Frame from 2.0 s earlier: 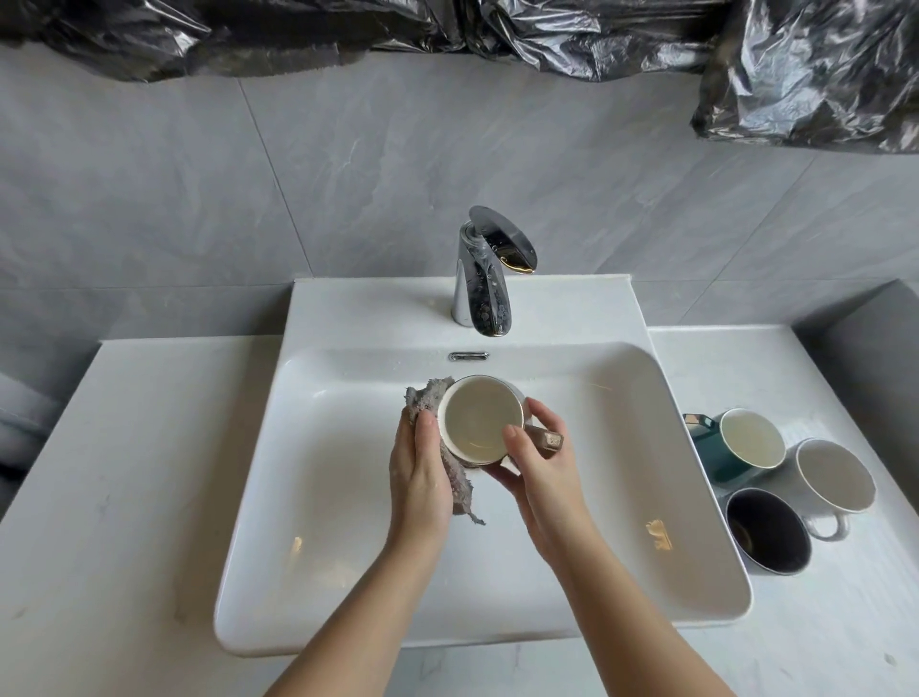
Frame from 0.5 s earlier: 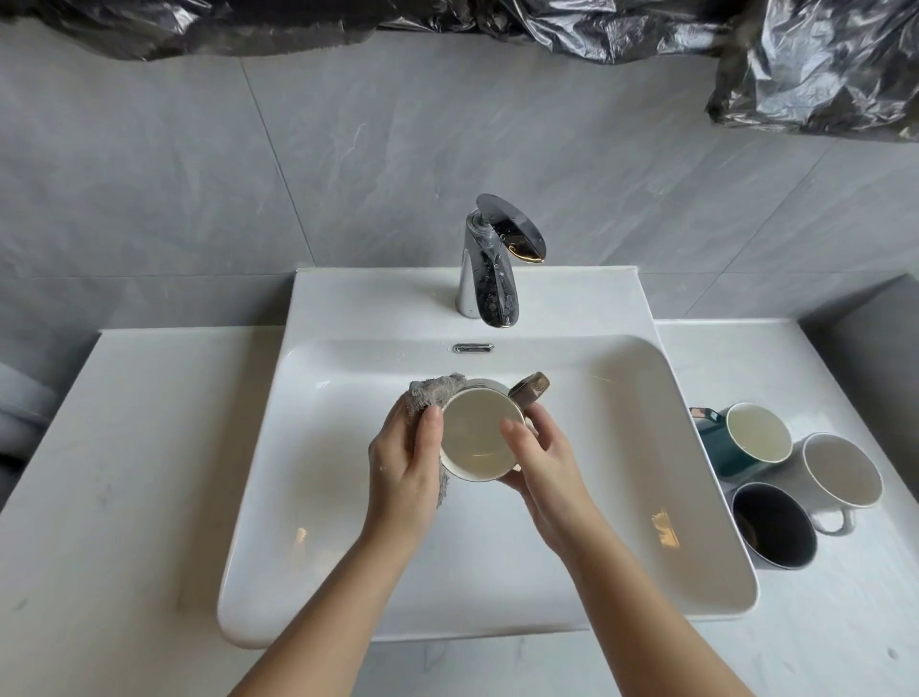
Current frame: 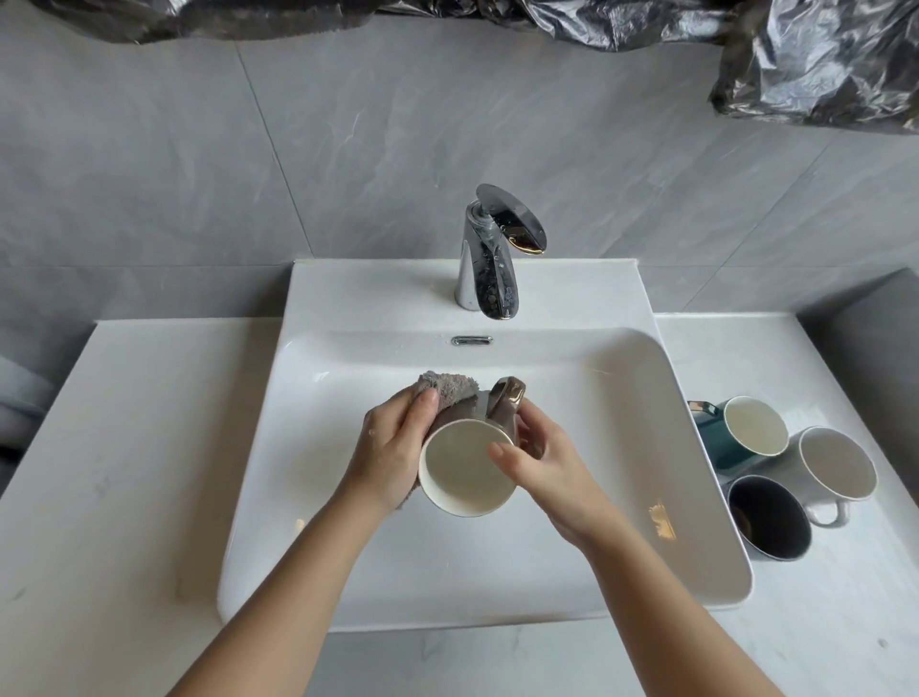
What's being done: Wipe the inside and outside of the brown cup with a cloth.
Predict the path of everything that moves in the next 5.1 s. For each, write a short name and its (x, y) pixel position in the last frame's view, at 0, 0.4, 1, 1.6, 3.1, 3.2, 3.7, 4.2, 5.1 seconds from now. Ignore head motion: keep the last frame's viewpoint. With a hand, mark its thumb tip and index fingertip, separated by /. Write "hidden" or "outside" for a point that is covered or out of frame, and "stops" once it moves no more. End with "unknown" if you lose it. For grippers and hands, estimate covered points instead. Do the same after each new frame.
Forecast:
brown cup with cream interior: (471, 454) (473, 464) (478, 460) (485, 445) (494, 458) (489, 465) (493, 491) (507, 491) (489, 433)
gray-brown cloth: (447, 391) (463, 404) (421, 446) (419, 452) (460, 421) (448, 427) (436, 459) (439, 461) (463, 517)
left hand: (432, 388)/(450, 407) (457, 401)/(469, 416) (466, 438)/(467, 406) (435, 397)/(444, 392) (455, 380)/(461, 393) (451, 369)/(458, 394) (451, 377)/(467, 417) (447, 379)/(491, 420) (449, 396)/(487, 425)
right hand: (487, 445)/(477, 410) (486, 457)/(478, 415) (490, 441)/(479, 379) (503, 440)/(499, 394) (509, 447)/(501, 404) (511, 452)/(496, 411) (513, 469)/(483, 431) (527, 464)/(483, 437) (530, 410)/(501, 401)

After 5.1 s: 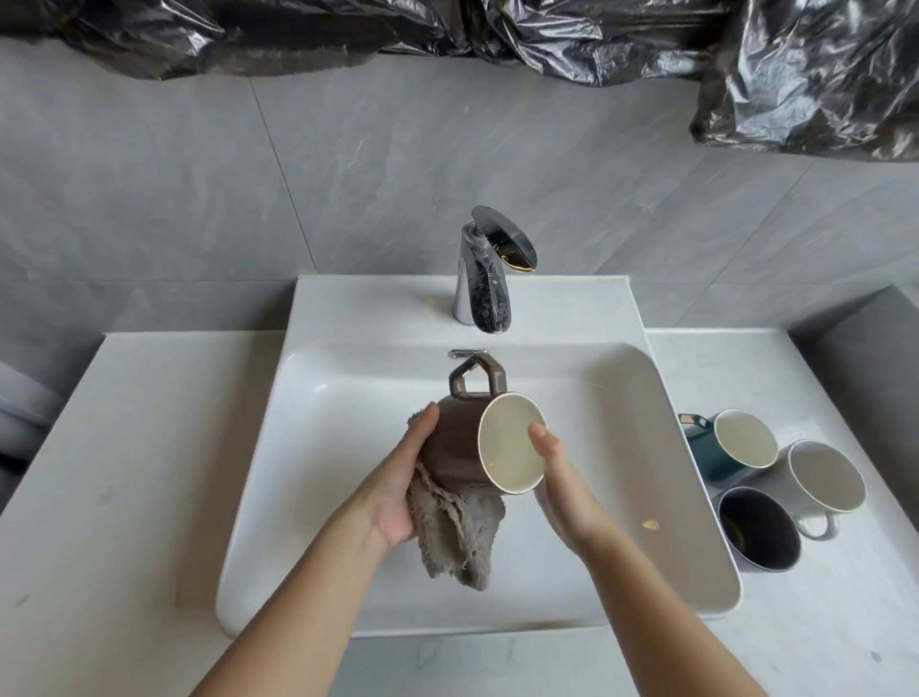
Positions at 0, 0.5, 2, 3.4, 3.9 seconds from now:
brown cup with cream interior: (482, 443) (493, 427) (512, 435) (509, 456) (486, 455)
gray-brown cloth: (457, 525) (442, 479) (453, 466) (448, 430) (424, 424)
left hand: (443, 407)/(481, 435) (436, 382)/(443, 404) (444, 394)/(474, 410) (429, 427)/(429, 450) (409, 426)/(426, 441)
right hand: (521, 420)/(495, 412) (485, 440)/(504, 401) (506, 432)/(512, 408) (513, 468)/(509, 430) (482, 470)/(492, 426)

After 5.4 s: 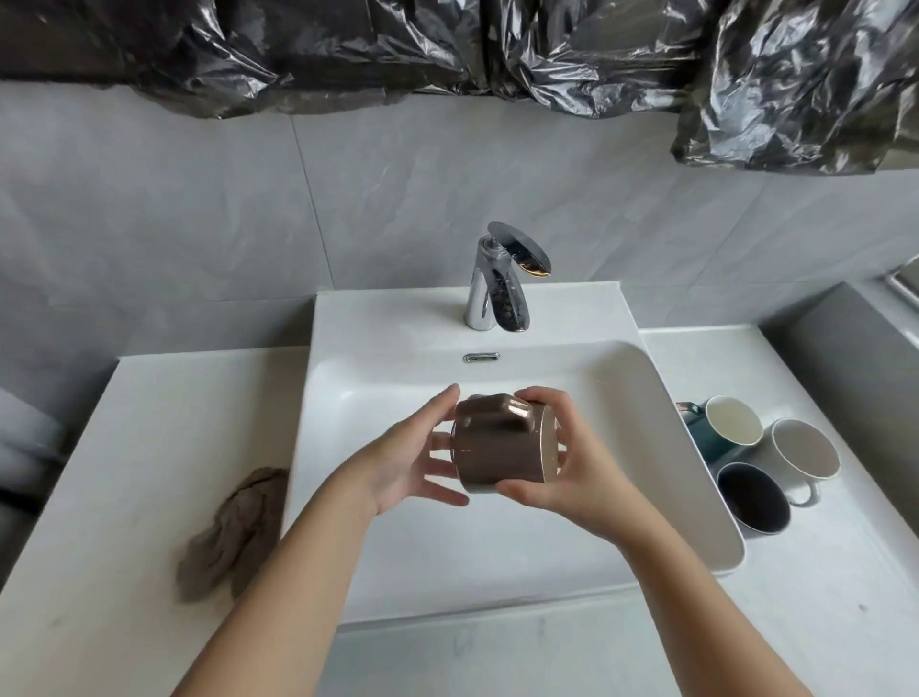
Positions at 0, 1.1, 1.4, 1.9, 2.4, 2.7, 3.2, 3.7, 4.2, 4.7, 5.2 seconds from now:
brown cup with cream interior: (504, 443) (864, 374) (819, 365) (748, 363) (699, 354) (691, 343) (689, 336) stops
teal mug: (724, 430) (724, 430) (728, 437) (675, 365) (651, 340) (644, 332) (643, 331) (635, 330) (642, 333) stops
black mug: (751, 500) (751, 500) (751, 500) (751, 500) (751, 500) (751, 500) (751, 500) (751, 500) (751, 500) (759, 501) (741, 437)
left hand: (468, 390)/(490, 417) (734, 419)/(752, 378) (713, 440)/(752, 403) (692, 379)/(666, 345) (669, 347)/(634, 324) (666, 334)/(628, 317) (651, 356)/(622, 308) (638, 371)/(614, 324) (760, 401)/(741, 375) (750, 525)/(767, 466) (780, 449)/(714, 417)
right hand: (500, 486)/(515, 399) (869, 376)/(866, 340) (816, 370)/(827, 328) (743, 370)/(746, 328) (693, 366)/(689, 324) (686, 355)/(676, 314) (684, 348)/(702, 308) (678, 342)/(698, 306) (751, 399)/(749, 360) (787, 471)/(795, 404) (790, 469)/(805, 407)

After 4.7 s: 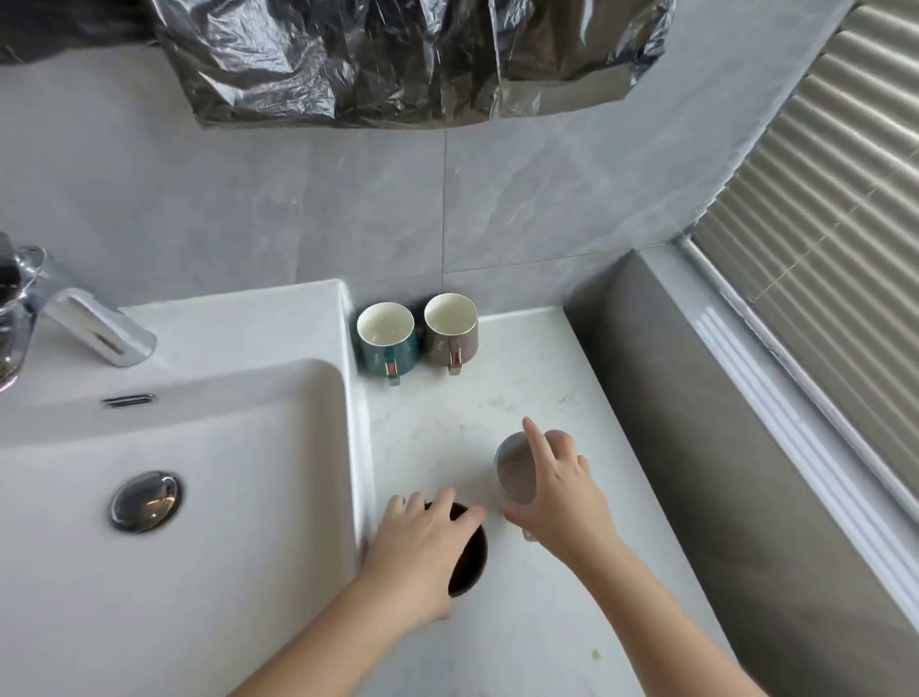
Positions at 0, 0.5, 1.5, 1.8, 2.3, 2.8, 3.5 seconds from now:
black mug: (457, 550) (457, 465) (456, 468) (467, 442) (508, 355) (505, 327) (502, 318)
white mug: (526, 471) (533, 476) (535, 476) (545, 450) (570, 361) (563, 323) (558, 313)
left hand: (437, 585)/(478, 501) (498, 476)/(434, 441) (473, 515)/(480, 520) (481, 485)/(496, 485) (522, 387)/(534, 385) (523, 350)/(529, 361) (515, 340)/(512, 342)
right hand: (506, 502)/(526, 415) (513, 498)/(541, 417) (533, 518)/(519, 542) (551, 486)/(540, 512) (574, 382)/(568, 403) (571, 339)/(570, 356) (565, 325)/(559, 344)

